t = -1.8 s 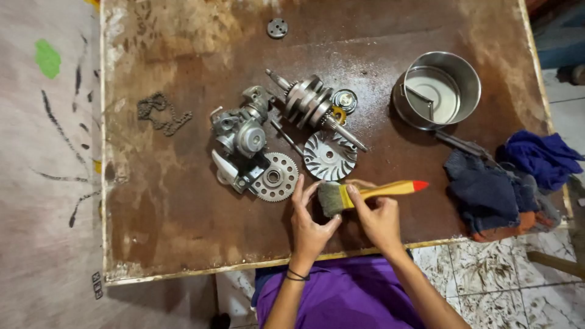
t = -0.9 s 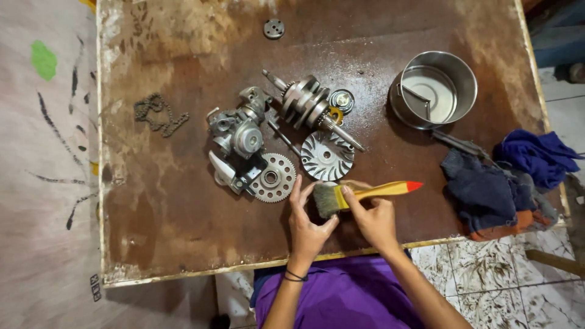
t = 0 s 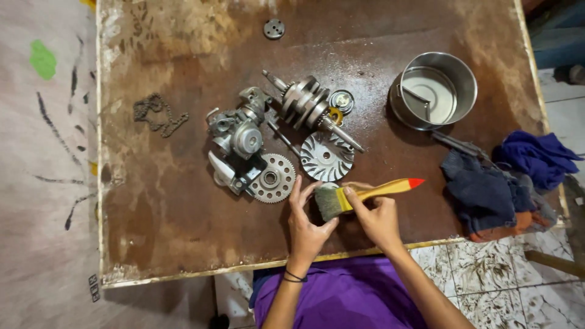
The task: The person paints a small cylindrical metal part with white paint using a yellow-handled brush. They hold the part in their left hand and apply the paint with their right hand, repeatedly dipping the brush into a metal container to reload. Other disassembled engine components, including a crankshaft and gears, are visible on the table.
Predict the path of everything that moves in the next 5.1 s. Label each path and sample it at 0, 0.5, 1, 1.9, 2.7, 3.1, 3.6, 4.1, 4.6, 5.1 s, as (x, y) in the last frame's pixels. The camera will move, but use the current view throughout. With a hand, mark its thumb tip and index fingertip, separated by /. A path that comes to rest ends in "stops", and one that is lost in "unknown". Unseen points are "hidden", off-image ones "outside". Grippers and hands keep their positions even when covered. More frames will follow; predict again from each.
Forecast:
yellow-handled paintbrush: (368, 194) (381, 185) (368, 194) (367, 196) (383, 187) (380, 182) (360, 196) (383, 182) (368, 194) (383, 191)
right hand: (348, 193)/(347, 187) (361, 179)/(357, 174) (351, 191)/(352, 187) (348, 195)/(347, 185) (363, 186)/(362, 178) (360, 179)/(357, 172) (343, 196)/(342, 188) (364, 177)/(362, 168) (352, 193)/(348, 186) (365, 186)/(362, 178)

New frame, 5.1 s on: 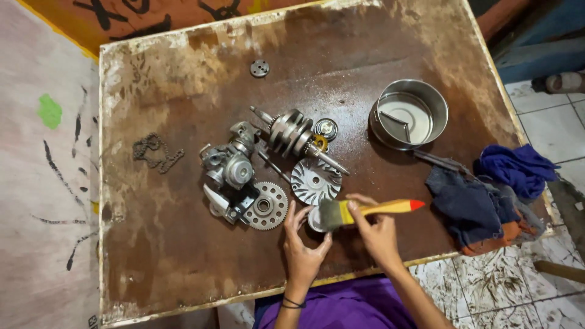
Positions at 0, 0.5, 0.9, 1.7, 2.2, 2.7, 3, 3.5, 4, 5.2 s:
yellow-handled paintbrush: (369, 210) (371, 205) (363, 210) (330, 253) (354, 248) (363, 255) (363, 252) (380, 249) (363, 258) (357, 253)
left hand: (330, 233)/(291, 201) (328, 232)/(291, 201) (329, 231)/(291, 201) (328, 233)/(291, 201) (329, 233)/(290, 201) (329, 238)/(291, 202) (328, 234)/(291, 201) (327, 231)/(305, 203) (330, 234)/(296, 201) (327, 232)/(297, 200)
right hand: (351, 206)/(348, 199) (351, 204)/(350, 196) (341, 207)/(342, 195) (331, 250)/(311, 237) (338, 242)/(333, 232) (344, 252)/(338, 241) (343, 244)/(336, 232) (358, 238)/(354, 227) (343, 253)/(337, 243) (337, 243)/(332, 234)

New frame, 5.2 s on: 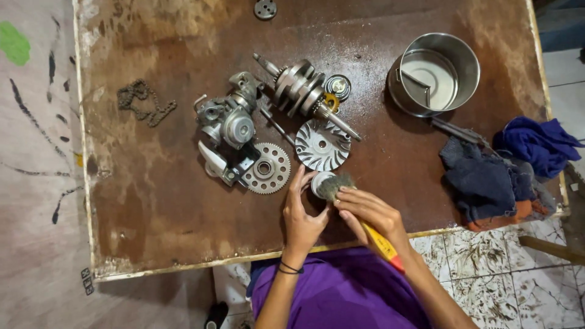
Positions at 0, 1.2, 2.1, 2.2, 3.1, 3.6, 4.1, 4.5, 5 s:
yellow-handled paintbrush: (363, 225) (366, 226) (369, 236) (354, 236) (357, 232) (356, 230) (353, 239) (369, 224) (359, 230)
right hand: (343, 213)/(338, 203) (347, 212)/(344, 204) (349, 222)/(347, 213) (335, 225)/(331, 214) (337, 221)/(334, 214) (337, 222)/(332, 214) (333, 230)/(328, 221) (350, 210)/(346, 202) (341, 218)/(337, 207)

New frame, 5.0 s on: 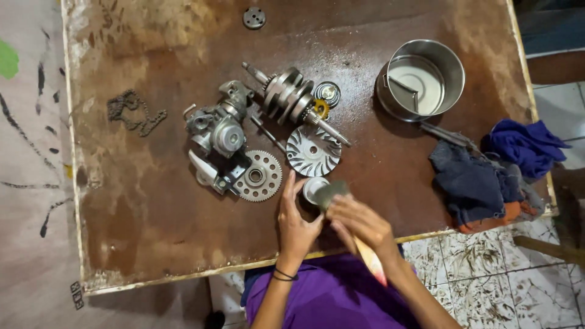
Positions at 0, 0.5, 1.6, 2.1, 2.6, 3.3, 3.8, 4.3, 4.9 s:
yellow-handled paintbrush: (353, 234) (339, 243) (339, 235) (354, 223) (355, 236) (352, 245) (362, 233) (339, 244) (342, 239)
right hand: (335, 222)/(331, 212) (320, 235)/(315, 224) (321, 227)/(315, 218) (337, 217)/(331, 207) (335, 227)/(332, 217) (332, 237)/(327, 227) (343, 222)/(339, 212) (321, 235)/(318, 224) (322, 231)/(318, 221)

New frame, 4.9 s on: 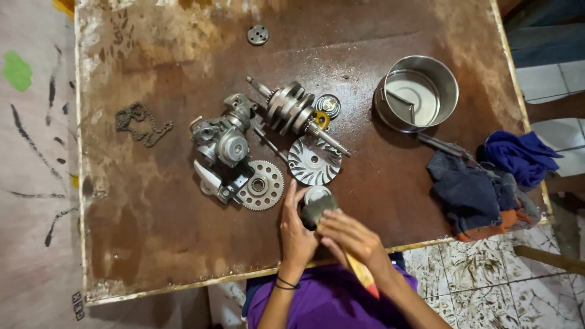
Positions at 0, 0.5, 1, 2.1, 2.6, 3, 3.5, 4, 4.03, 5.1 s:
yellow-handled paintbrush: (343, 247) (337, 241) (343, 226) (342, 248) (347, 243) (348, 246) (346, 253) (346, 246) (344, 247) (340, 242)
right hand: (323, 240)/(319, 229) (320, 231)/(316, 220) (327, 216)/(323, 204) (324, 242)/(319, 229) (332, 231)/(329, 222) (331, 239)/(327, 230) (330, 246)/(325, 237) (332, 235)/(329, 227) (331, 237)/(329, 228) (324, 232)/(322, 223)

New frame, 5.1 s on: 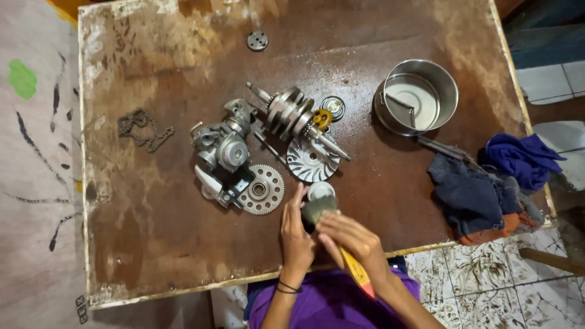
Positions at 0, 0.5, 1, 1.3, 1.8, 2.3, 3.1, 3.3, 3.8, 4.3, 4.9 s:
yellow-handled paintbrush: (339, 246) (355, 240) (350, 250) (359, 248) (351, 248) (451, 123) (391, 202) (342, 249) (348, 238) (352, 243) (357, 249)
small cylindrical metal piston: (320, 195) (319, 196) (319, 198) (319, 199) (323, 205) stops
left hand: (324, 218)/(299, 184) (322, 218)/(296, 184) (313, 222)/(298, 185) (312, 225)/(308, 186) (328, 221)/(314, 192) (335, 224)/(313, 196) (335, 222)/(312, 192) (326, 222)/(307, 190) (323, 222)/(312, 192) stops
right hand: (323, 236)/(321, 227) (336, 225)/(334, 215) (333, 238)/(330, 229) (342, 237)/(338, 227) (332, 235)/(331, 227) (437, 100)/(438, 93) (367, 176)/(367, 164) (326, 236)/(323, 225) (332, 228)/(328, 217) (333, 235)/(331, 228) (341, 235)/(338, 226)

